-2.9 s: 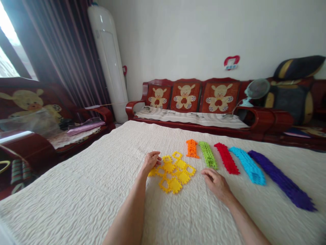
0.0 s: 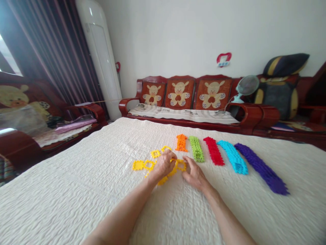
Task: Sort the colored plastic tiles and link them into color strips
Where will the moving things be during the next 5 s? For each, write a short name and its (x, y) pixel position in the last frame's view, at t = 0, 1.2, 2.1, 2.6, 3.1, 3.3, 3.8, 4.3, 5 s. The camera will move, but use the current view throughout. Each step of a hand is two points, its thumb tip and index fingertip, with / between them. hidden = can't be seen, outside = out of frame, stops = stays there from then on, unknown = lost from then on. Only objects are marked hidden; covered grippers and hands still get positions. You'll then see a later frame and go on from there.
yellow tile with small cutouts: (173, 162) (181, 165) (184, 165) stops
yellow square frame tile: (160, 163) (160, 163) (160, 163) (159, 163) (157, 158) (169, 160) (184, 170) stops
left hand: (172, 160)/(175, 159) (177, 171)/(175, 164) (156, 154)/(157, 152) (158, 167)/(162, 161) (159, 157)/(160, 159) (167, 157)/(169, 156) (178, 166)/(181, 164) stops
right hand: (186, 171)/(182, 157) (187, 171)/(182, 159) (188, 172)/(183, 159) (189, 173)/(185, 159) (198, 182)/(193, 170) (198, 182)/(193, 172) (198, 183)/(192, 170) (198, 182)/(190, 171) (198, 182)/(190, 172)

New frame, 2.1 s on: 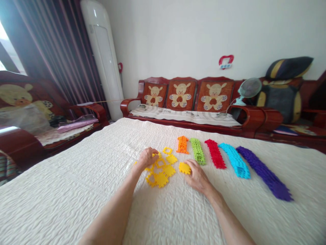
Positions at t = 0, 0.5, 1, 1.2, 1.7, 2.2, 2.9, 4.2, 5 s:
yellow square frame tile: (161, 163) (160, 165) (157, 159) (169, 162) (184, 174) stops
solid yellow square tile: (172, 159) (172, 159) (172, 159) (172, 159) (172, 159) (172, 159) (172, 159) (171, 158) (173, 185)
left hand: (157, 156)/(158, 154) (159, 169)/(163, 163) (160, 159)/(161, 161) (168, 159)/(170, 158) (179, 169)/(182, 167) (180, 169)/(181, 166) (179, 170)/(180, 166) (172, 161)/(170, 158) (168, 183)/(174, 175)
right hand: (189, 175)/(184, 162) (190, 176)/(186, 161) (199, 186)/(195, 173) (199, 185)/(194, 175) (199, 186)/(193, 173) (199, 186)/(192, 174) (199, 186)/(191, 175) stops

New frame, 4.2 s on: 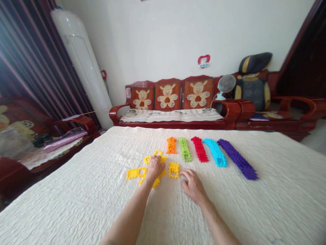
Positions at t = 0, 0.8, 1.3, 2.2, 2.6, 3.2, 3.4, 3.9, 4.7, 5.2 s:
solid yellow square tile: (162, 160) (164, 185) (165, 186) (174, 174) stops
yellow tile with round hole: (158, 153) (158, 153) (158, 153) (158, 153) (158, 153) (158, 153) (158, 154) (159, 153) (171, 180) (173, 178)
left hand: (162, 162)/(161, 159) (159, 184)/(164, 175) (161, 190)/(167, 183) (170, 179)/(174, 167) (172, 180)/(174, 168) (161, 170)/(163, 161) (155, 160)/(157, 155) (158, 154)/(159, 156) (165, 177)/(168, 178) (167, 175)/(170, 172)
right hand: (186, 180)/(180, 174) (185, 180)/(180, 175) (185, 180)/(180, 175) (186, 180)/(180, 175) (186, 180)/(180, 175) (185, 180)/(179, 175) (185, 180)/(180, 176) (187, 179)/(181, 174) (191, 185)/(186, 180) (191, 185)/(187, 181)

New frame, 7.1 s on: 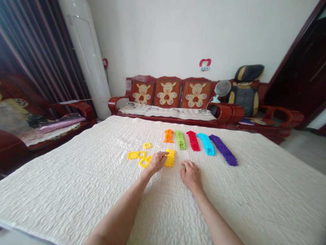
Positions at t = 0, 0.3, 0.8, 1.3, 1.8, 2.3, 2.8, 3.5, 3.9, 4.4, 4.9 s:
left hand: (166, 157)/(169, 154) (166, 159)/(169, 156) (162, 156)/(164, 154) (174, 158)/(168, 147) (176, 157)/(171, 149) (175, 155)/(171, 151) (175, 155)/(171, 152) (172, 149)/(169, 146) stops

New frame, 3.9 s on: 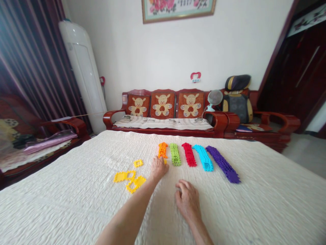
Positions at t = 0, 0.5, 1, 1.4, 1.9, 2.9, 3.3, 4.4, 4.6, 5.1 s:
yellow tile with small cutouts: (139, 163) (139, 163) (139, 163) (139, 163) (139, 163) (153, 168) (157, 174) (160, 170) stops
left hand: (166, 164)/(162, 161) (166, 163)/(162, 160) (166, 164)/(162, 161) (167, 164)/(162, 161) (166, 162)/(161, 160) (157, 175)/(156, 160) (160, 179)/(158, 164) (166, 170)/(157, 158) (164, 172)/(157, 159) (164, 172)/(157, 159)

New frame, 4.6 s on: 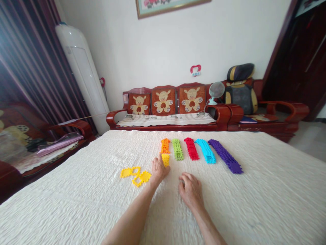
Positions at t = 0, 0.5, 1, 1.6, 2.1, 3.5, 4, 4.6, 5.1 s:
solid yellow square tile: (146, 177) (146, 177) (145, 177) (158, 179) (161, 173) stops
yellow tile with round hole: (136, 171) (136, 171) (136, 171) (136, 171) (136, 171) (135, 170) (157, 186) (159, 186) (159, 179)
left hand: (167, 166)/(160, 155) (167, 167)/(160, 155) (144, 183)/(149, 177) (157, 181)/(160, 170) (160, 174)/(162, 166) (139, 167)/(140, 169) (156, 178)/(156, 185) (164, 188)/(156, 174) (162, 179)/(155, 165)

